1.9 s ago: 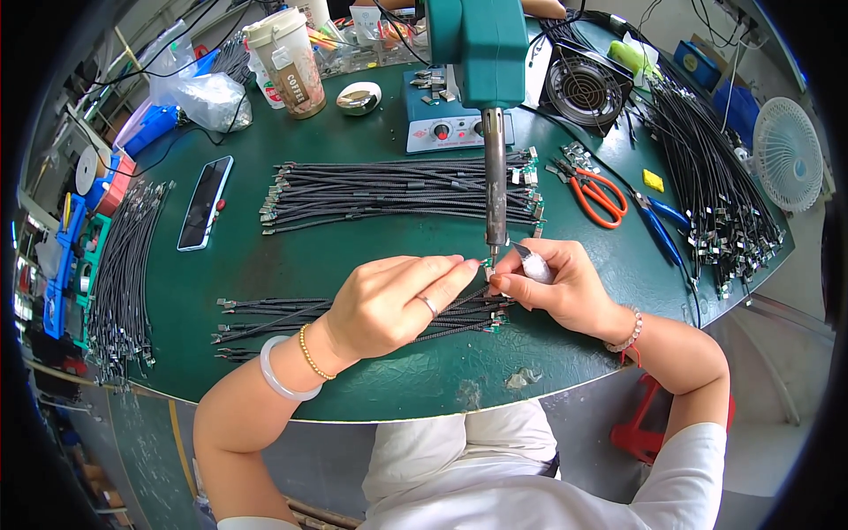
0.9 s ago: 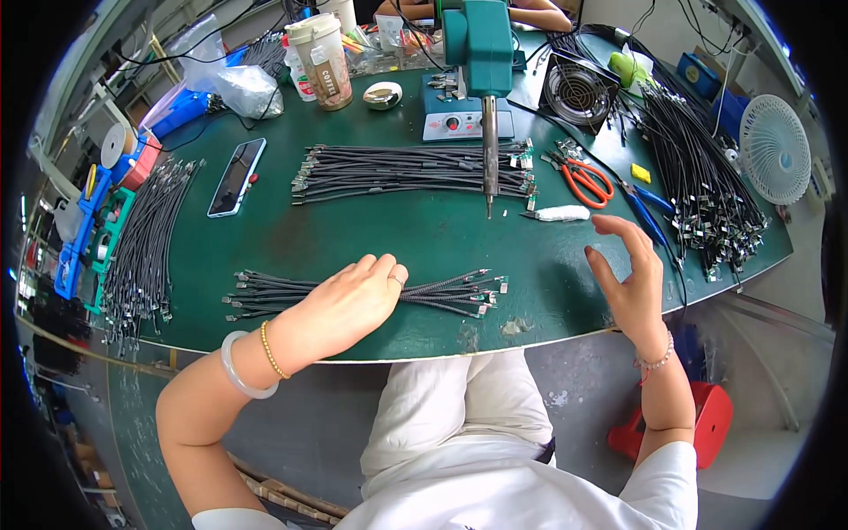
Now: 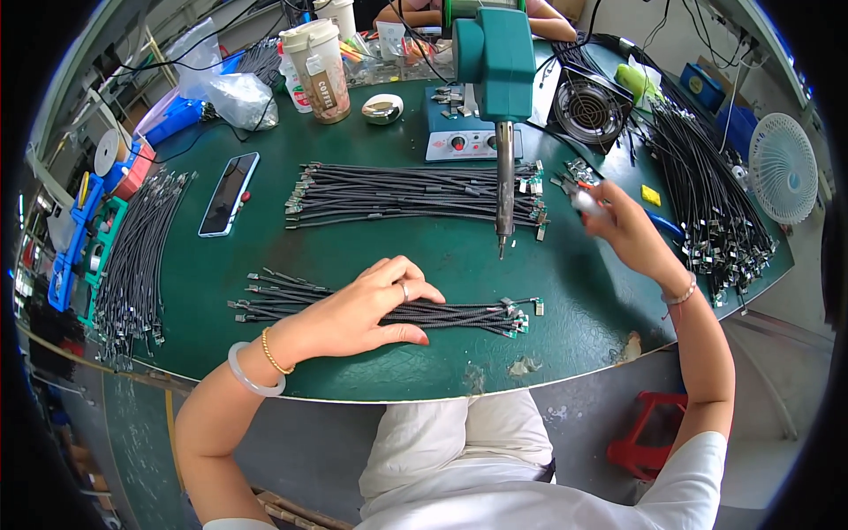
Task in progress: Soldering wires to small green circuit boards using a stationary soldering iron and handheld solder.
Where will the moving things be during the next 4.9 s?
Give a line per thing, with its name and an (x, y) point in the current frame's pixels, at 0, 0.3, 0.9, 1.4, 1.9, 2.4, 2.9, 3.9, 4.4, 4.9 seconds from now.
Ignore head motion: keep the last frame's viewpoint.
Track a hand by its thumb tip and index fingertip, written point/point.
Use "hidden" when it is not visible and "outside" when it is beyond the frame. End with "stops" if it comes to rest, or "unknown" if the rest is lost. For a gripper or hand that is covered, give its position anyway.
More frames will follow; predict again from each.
white-handled craft knife: (584, 201) (541, 150) (532, 183) (541, 171) (533, 178) (527, 175) (511, 184) (527, 188) (533, 184) (525, 188)
handful of black cables with circuit boards: hidden (415, 195) (442, 198) (447, 198) (444, 195) (405, 208) (408, 213) (441, 218) stops
left hand: (424, 332)/(436, 295) (434, 208)/(443, 187) (427, 205)/(433, 197) (425, 204)/(435, 193) (428, 205)/(437, 189) (460, 215)/(459, 208) (463, 218)/(459, 211) (486, 202)/(484, 204) stops
right hand: (586, 225)/(587, 211) (520, 162)/(528, 165) (519, 201)/(521, 184) (528, 184)/(525, 188) (514, 205)/(506, 194) (505, 189)/(503, 195) (495, 199)/(491, 201) (509, 212)/(502, 208) (512, 203)/(507, 196) (505, 200)/(499, 203)

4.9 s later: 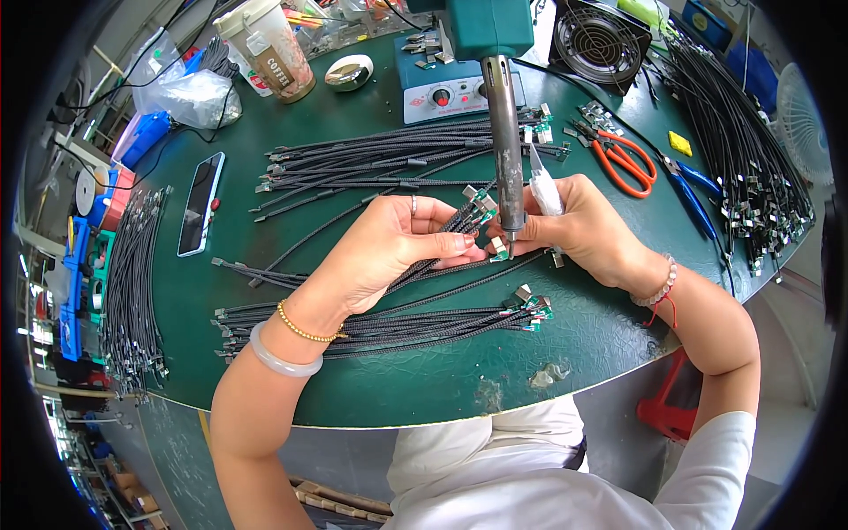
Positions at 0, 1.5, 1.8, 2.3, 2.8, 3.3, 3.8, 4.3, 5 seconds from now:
handful of black cables with circuit boards: (392, 280) (404, 269) (402, 270) (402, 268) (407, 269) (399, 273) stops
left hand: (471, 240)/(473, 228) (471, 222)/(468, 213) (467, 223)/(466, 210) (474, 233)/(468, 221) (476, 224)/(474, 220) (474, 243)/(468, 225) (473, 238)/(471, 229) (467, 233)/(460, 223) (464, 225)/(456, 212)
right hand: (508, 219)/(497, 220) (520, 214)/(505, 205) (518, 214)/(505, 208) (514, 219)/(496, 213) (517, 234)/(506, 231) (512, 220)/(499, 211) (513, 218)/(502, 218) (510, 220)/(498, 221) (515, 225)/(498, 214)

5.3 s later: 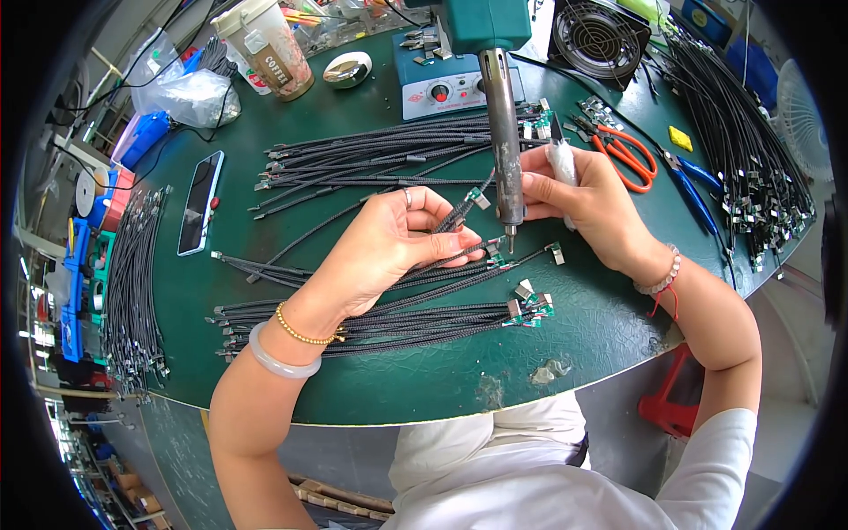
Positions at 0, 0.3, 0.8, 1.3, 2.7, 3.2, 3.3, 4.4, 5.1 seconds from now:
white-handled craft knife: (562, 162) (543, 186) (528, 205) (542, 201) (518, 209) (518, 207) (519, 206) (526, 205) (517, 208)
handful of black cables with circuit boards: (392, 272) (384, 269) (394, 273) (384, 270) (371, 275) stops
left hand: (466, 236)/(458, 223) (465, 241)/(461, 230) (446, 234)/(448, 232) (463, 263)/(455, 248) (440, 267)/(445, 253) (434, 260)/(446, 241) (435, 259)/(447, 243) (439, 260)/(434, 235) (419, 265)/(410, 226)
right hand: (523, 173)/(513, 177) (505, 209)/(498, 208) (493, 234)/(483, 228) (502, 225)/(488, 214) (477, 227)/(466, 219) (478, 225)/(470, 220) (479, 224)/(472, 219) (484, 237)/(474, 213) (481, 241)/(468, 222)

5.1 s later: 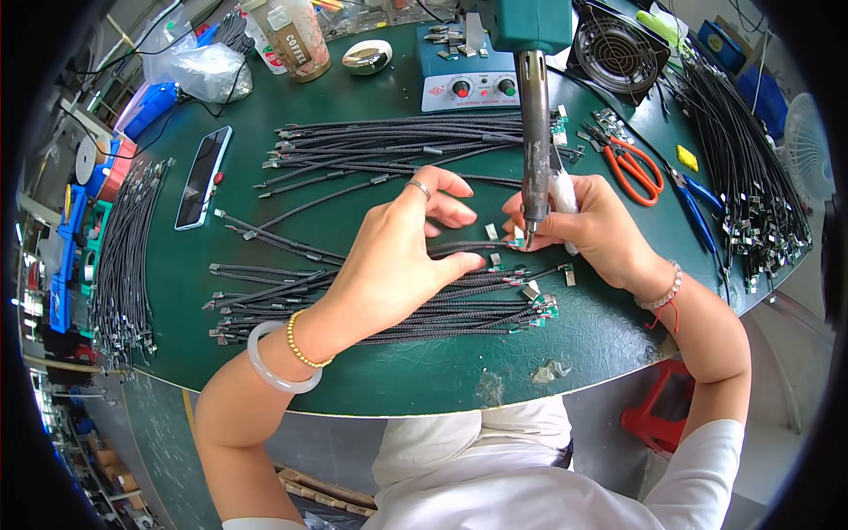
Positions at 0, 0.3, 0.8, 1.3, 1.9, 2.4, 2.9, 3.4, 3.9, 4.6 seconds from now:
white-handled craft knife: (563, 193) (564, 209) (598, 158) (579, 176) (556, 195) (561, 189) (566, 185) (571, 178) (564, 184) (546, 191)
handful of black cables with circuit boards: (378, 262) (377, 284) stops
few black cables with circuit boards: hidden (393, 177) (388, 192) (387, 183) (356, 227) (364, 226) (365, 226) (363, 227) (360, 228) (353, 234)
left hand: (463, 240)/(460, 199) (442, 251)/(439, 236) (371, 202)/(368, 191) (370, 196)/(362, 178) (464, 222)/(462, 216) (477, 204)/(473, 207) (484, 210)/(478, 204) (484, 223)/(478, 211) (478, 207)/(478, 208) (455, 222)/(456, 217)
right hand: (528, 221)/(512, 203) (531, 226)/(507, 223) (558, 178)/(551, 177) (541, 204)/(540, 200) (520, 235)/(503, 208) (525, 226)/(512, 203) (532, 220)/(517, 196) (530, 208)/(515, 173) (529, 223)/(513, 196) (508, 224)/(494, 206)

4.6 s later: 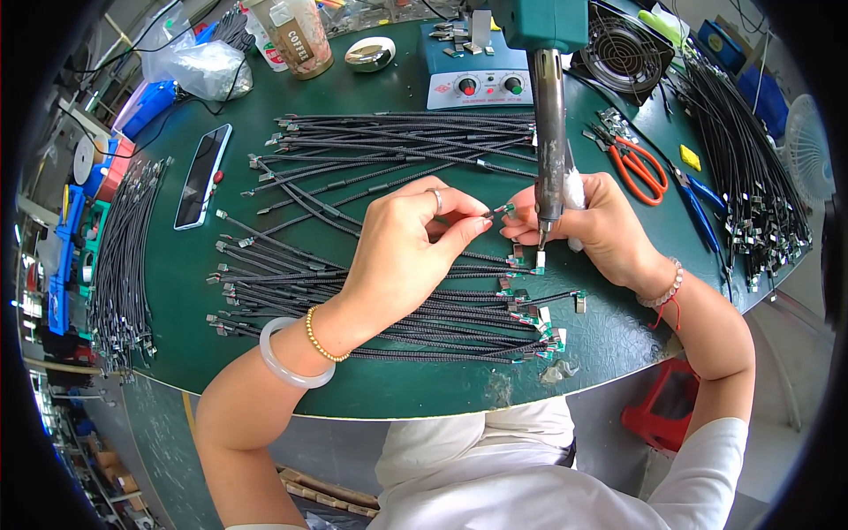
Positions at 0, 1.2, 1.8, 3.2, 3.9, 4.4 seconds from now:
white-handled craft knife: (572, 191) (603, 181) (574, 164) (624, 110) (587, 182) (632, 174)
few black cables with circuit boards: (360, 233) (354, 247) (360, 255) stops
handful of black cables with circuit boards: hidden (390, 153) (339, 185) (399, 191) (420, 190) (410, 185)
left hand: (480, 222)/(480, 217) (450, 248)/(437, 247) (340, 198)/(341, 173) (354, 206)/(385, 182) (433, 217)/(444, 161) (447, 207)/(453, 181)
right hand: (534, 224)/(518, 205) (565, 160)/(543, 193) (531, 195)/(534, 132) (592, 120)/(592, 110) (563, 226)/(551, 188) (607, 257)/(585, 192)

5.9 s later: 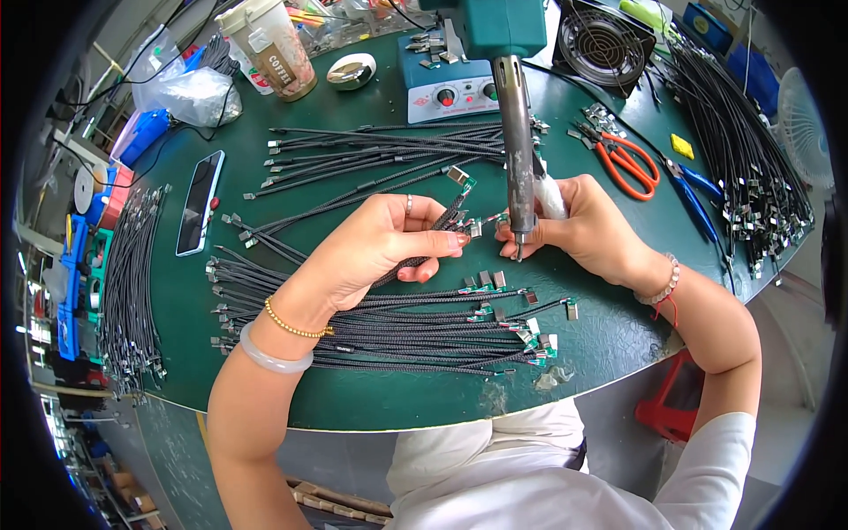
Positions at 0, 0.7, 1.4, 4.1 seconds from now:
white-handled craft knife: (549, 196) (573, 197) (574, 212) (565, 189)
handful of black cables with circuit boards: (371, 276) (416, 277) (408, 276) hidden
left hand: (459, 241)/(454, 246) (493, 232)/(487, 234) (477, 225)/(471, 230) unknown
right hand: (520, 232)/(505, 224) (545, 233)/(539, 236) (553, 215)/(566, 205) (545, 199)/(551, 205)

